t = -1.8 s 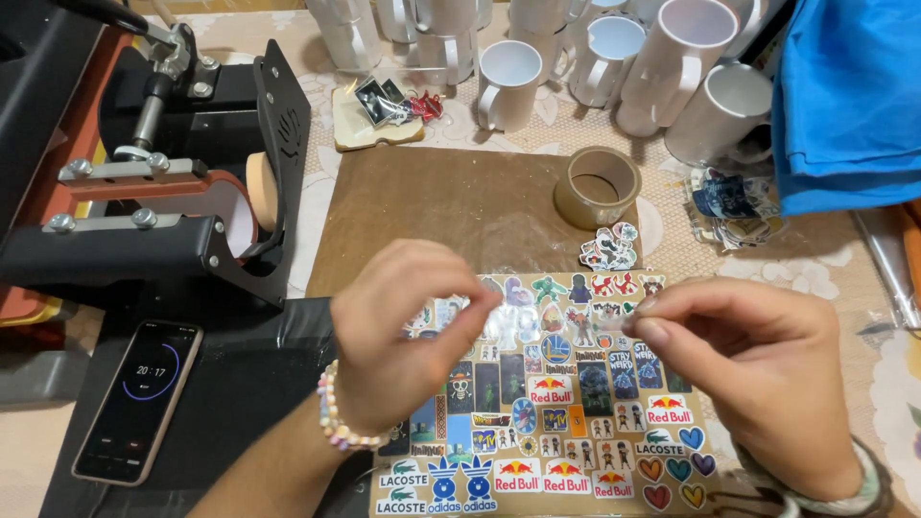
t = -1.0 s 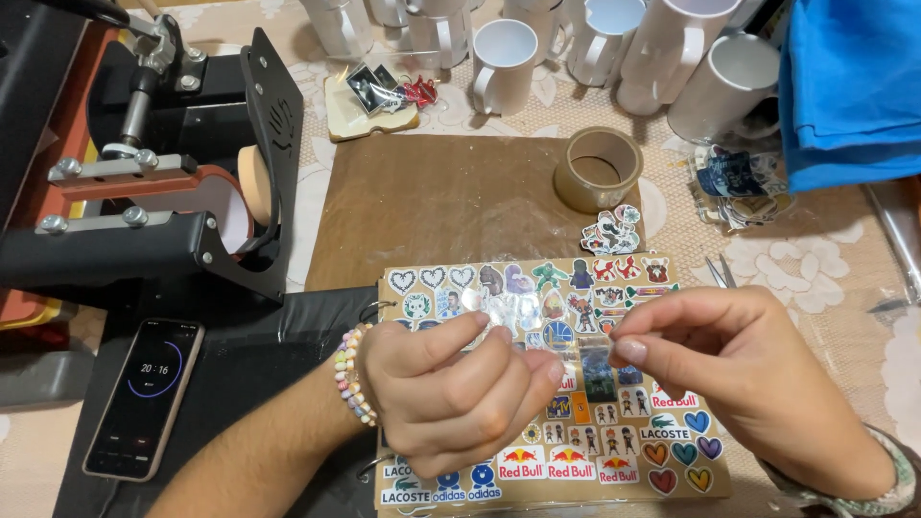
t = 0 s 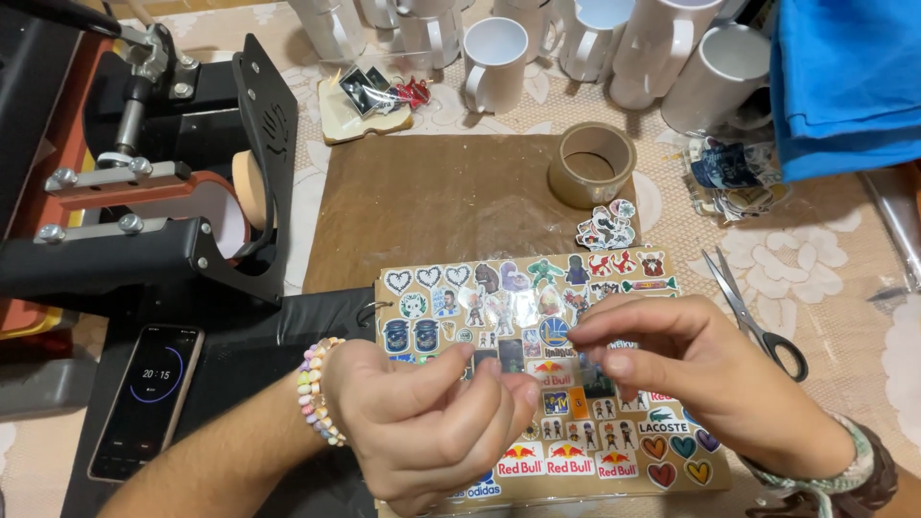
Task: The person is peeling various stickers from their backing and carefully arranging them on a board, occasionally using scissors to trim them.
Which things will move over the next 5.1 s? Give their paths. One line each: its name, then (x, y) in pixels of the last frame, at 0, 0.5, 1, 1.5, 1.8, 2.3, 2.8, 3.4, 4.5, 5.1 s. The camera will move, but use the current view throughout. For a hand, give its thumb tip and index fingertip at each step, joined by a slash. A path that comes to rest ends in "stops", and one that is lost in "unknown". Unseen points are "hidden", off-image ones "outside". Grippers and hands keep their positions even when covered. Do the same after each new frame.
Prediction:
clear tape strip: (554, 360) (559, 357) (562, 350) (569, 350) (573, 351) (572, 360) (568, 350) (568, 353) (557, 356) (559, 355)
left hand: (529, 378)/(524, 396) (503, 391)/(519, 364) (531, 357)/(524, 268) (544, 355)/(524, 242) (543, 358)/(510, 228) (536, 362)/(512, 254) (542, 396)/(531, 350) (543, 370)/(533, 357) (520, 434)/(531, 411) (507, 402)/(515, 393)
right hand: (602, 362)/(575, 342) (599, 370)/(595, 353) (584, 364)/(598, 336) (601, 357)/(600, 343) (611, 357)/(606, 351) (607, 362)/(622, 370) (600, 356)/(608, 342) (595, 360)/(603, 346) (578, 370)/(570, 345) (598, 358)/(597, 368)

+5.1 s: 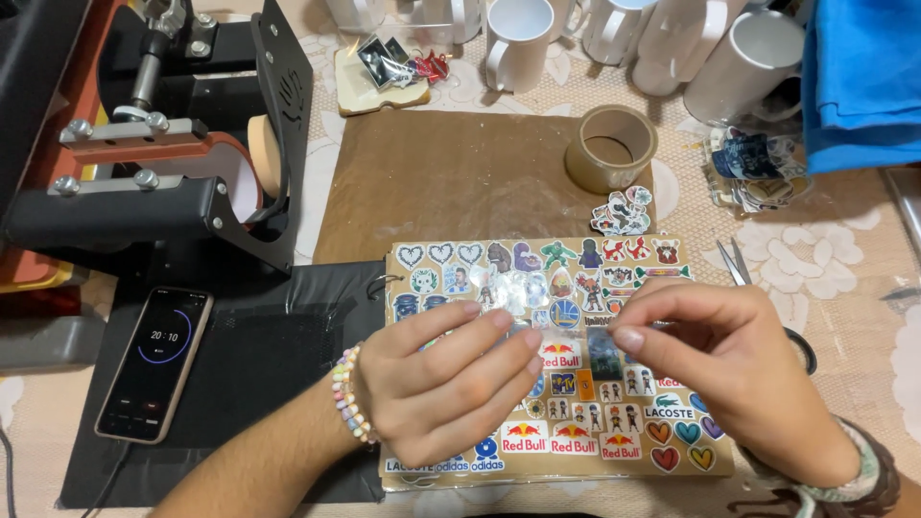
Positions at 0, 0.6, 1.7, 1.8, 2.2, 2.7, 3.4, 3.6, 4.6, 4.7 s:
clear tape strip: (578, 332) (575, 338) (586, 336) (585, 335) (592, 334) (599, 335) (598, 342) (608, 338) (610, 341) (612, 348)
left hand: (529, 374)/(536, 365) (536, 379)/(555, 363) (559, 345)/(549, 307) (560, 349)/(553, 303) (566, 345)/(578, 323) (569, 343)/(581, 327) (547, 326)/(555, 316) (545, 328)/(534, 286) (594, 353)/(590, 339) (590, 348)/(586, 338)
right hand: (616, 339)/(613, 349) (616, 345)/(609, 356) (607, 361)/(620, 332) (609, 356)/(620, 337) (615, 352)/(617, 338) (650, 354)/(634, 340) (672, 354)/(639, 353) (647, 347)/(644, 340) (624, 342)/(635, 330) (630, 359)/(659, 277)

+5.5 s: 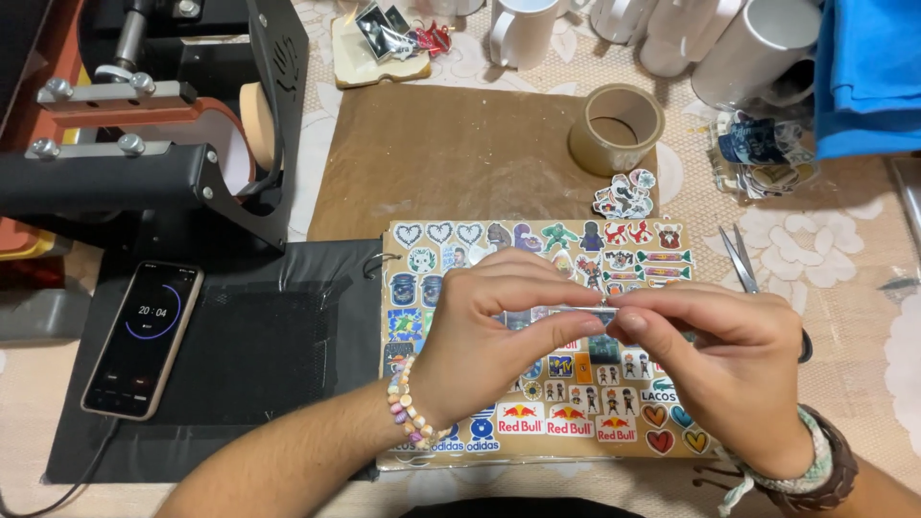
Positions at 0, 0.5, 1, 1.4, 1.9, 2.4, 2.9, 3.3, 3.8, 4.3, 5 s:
clear tape strip: (599, 309) (590, 294) (603, 297) (614, 292) (615, 297) (618, 308) (608, 266) (604, 256) (504, 192) (449, 181) (445, 177)
black-handled scissors: (747, 273) (747, 273) (786, 298) (778, 357) (653, 364) (653, 356) (640, 322) (630, 322) (746, 284) (750, 294) (750, 294)
small clear tape offcut: hidden hidden hidden hidden hidden hidden hidden hidden (551, 275) (500, 257) (496, 252)
left hand: (603, 321)/(603, 304) (591, 326)/(591, 288) (589, 309)/(588, 299) (608, 297)/(615, 292) (608, 306)/(610, 294) (609, 317)/(610, 291) (605, 273)/(619, 244) (591, 270)/(607, 221) (547, 282)/(507, 182) (494, 258)/(460, 168) (490, 253)/(455, 167)
right hand: (625, 315)/(620, 312) (758, 318)/(771, 291) (765, 342)/(784, 294) (671, 400)/(701, 353) (588, 414)/(615, 384) (602, 374)/(627, 392) (667, 363)/(646, 322) (661, 341)/(640, 314) (749, 336)/(753, 282) (631, 191)/(612, 175) (638, 193)/(634, 185)

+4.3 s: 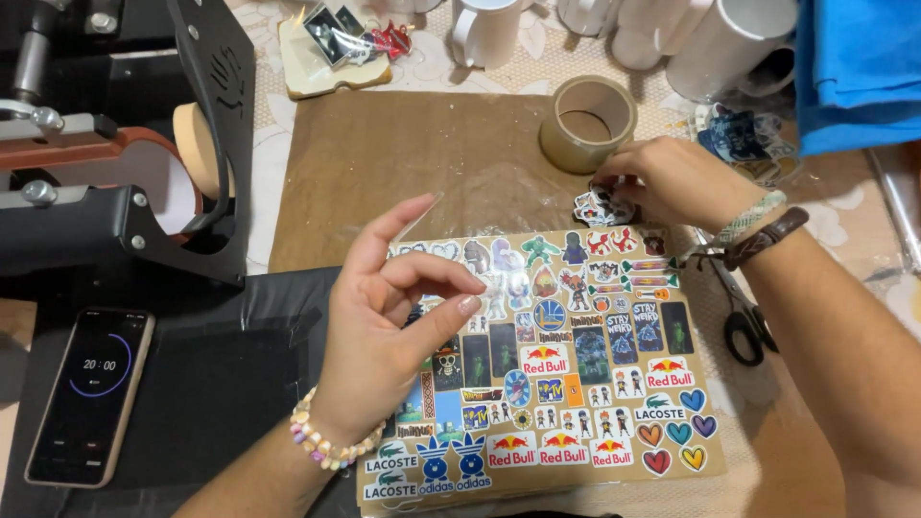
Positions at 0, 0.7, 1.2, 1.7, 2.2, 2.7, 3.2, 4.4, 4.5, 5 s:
small white-backed sticker: hidden (616, 187) (635, 375) (646, 453) (630, 441) (648, 320) (635, 400) (646, 449) (644, 447) (610, 412)
small clear tape offcut: (482, 295) (477, 289) hidden hidden hidden hidden (533, 190) stops
left hand: (476, 302)/(430, 201) (470, 297)/(425, 200) (600, 421)/(581, 441) (617, 489)/(526, 394) (600, 414)/(531, 298) (526, 192)/(525, 97) (608, 384)/(603, 373) outside/(606, 515) (593, 503)/(602, 500) (588, 402)/(548, 331)
right hand: (615, 198)/(594, 181) (622, 199)/(618, 191) (697, 435)/(661, 390) (674, 453)/(670, 444) (665, 446)/(661, 435) (656, 323)/(668, 322) (681, 416)/(661, 397) (671, 450)/(658, 442) (671, 456)/(654, 440) (627, 422)/(624, 408)

